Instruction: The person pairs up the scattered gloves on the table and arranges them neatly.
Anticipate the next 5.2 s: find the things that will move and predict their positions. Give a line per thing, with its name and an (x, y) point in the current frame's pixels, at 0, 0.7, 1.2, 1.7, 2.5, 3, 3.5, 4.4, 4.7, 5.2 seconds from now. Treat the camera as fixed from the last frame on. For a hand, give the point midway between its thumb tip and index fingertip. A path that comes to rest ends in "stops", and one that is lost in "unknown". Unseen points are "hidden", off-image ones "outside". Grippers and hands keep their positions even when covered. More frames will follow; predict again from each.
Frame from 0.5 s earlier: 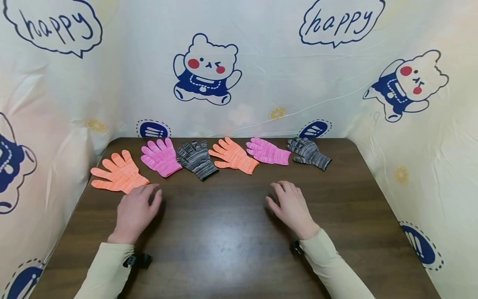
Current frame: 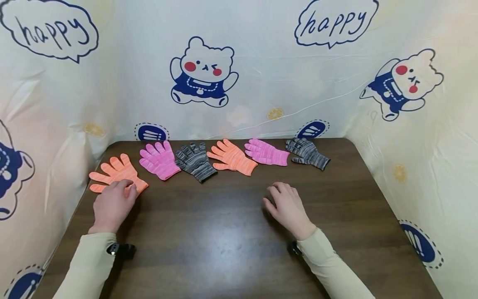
orange knit glove: (120, 176) (120, 176) (122, 181) (128, 189) (139, 199) (146, 203) (156, 206) (177, 212) (187, 213) (200, 217)
left hand: (125, 186) (125, 185) (128, 190) (133, 199) (145, 212) (150, 217) (160, 221) (180, 226) (189, 228) (199, 234)

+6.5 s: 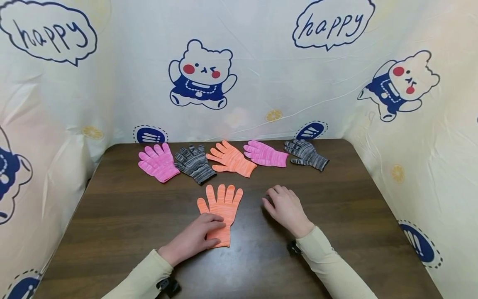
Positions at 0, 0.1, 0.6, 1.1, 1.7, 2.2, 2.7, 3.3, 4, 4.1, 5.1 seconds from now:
right hand: (259, 199) (258, 199) (258, 199) (257, 198) (256, 197) (253, 190) (242, 174) (228, 164) stops

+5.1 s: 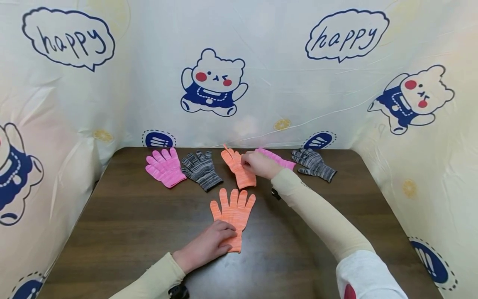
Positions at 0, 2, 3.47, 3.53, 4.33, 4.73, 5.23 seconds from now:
orange knit glove: (240, 168) (242, 197) hidden hidden (234, 220) stops
left hand: (228, 242) (225, 241) (209, 222) (209, 222) (213, 226) (224, 233) (230, 242)
right hand: (235, 167) (239, 195) unknown

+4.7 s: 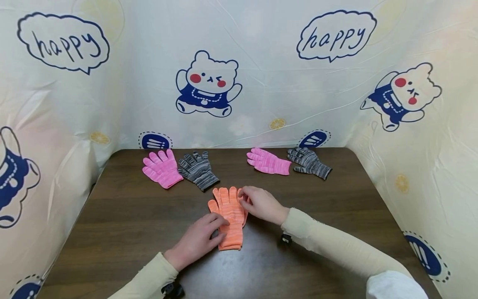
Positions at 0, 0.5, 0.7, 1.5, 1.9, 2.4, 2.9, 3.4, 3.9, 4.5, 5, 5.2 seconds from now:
left hand: (220, 231) (227, 240) (226, 244) (224, 245) (222, 246) (221, 246) (221, 244) (223, 246) (226, 242) stops
right hand: (233, 201) (237, 195) (235, 192) (241, 188) (245, 195) (245, 191) (245, 195) (245, 193) (245, 194) (236, 188) (240, 188) (240, 188)

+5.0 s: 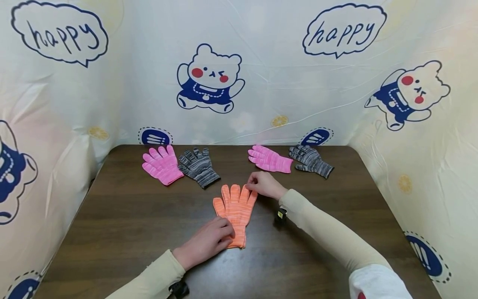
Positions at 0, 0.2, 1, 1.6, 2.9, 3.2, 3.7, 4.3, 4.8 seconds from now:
right hand: (241, 186) (241, 186) (241, 187) (239, 184) (235, 186) (235, 187) (239, 186) (236, 216) (235, 227)

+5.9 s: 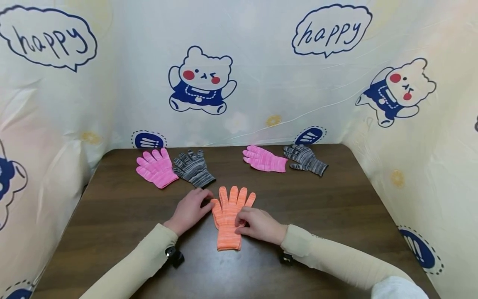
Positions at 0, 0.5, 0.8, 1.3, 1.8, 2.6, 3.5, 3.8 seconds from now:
left hand: (207, 203) (203, 201) (203, 202) (214, 191) stops

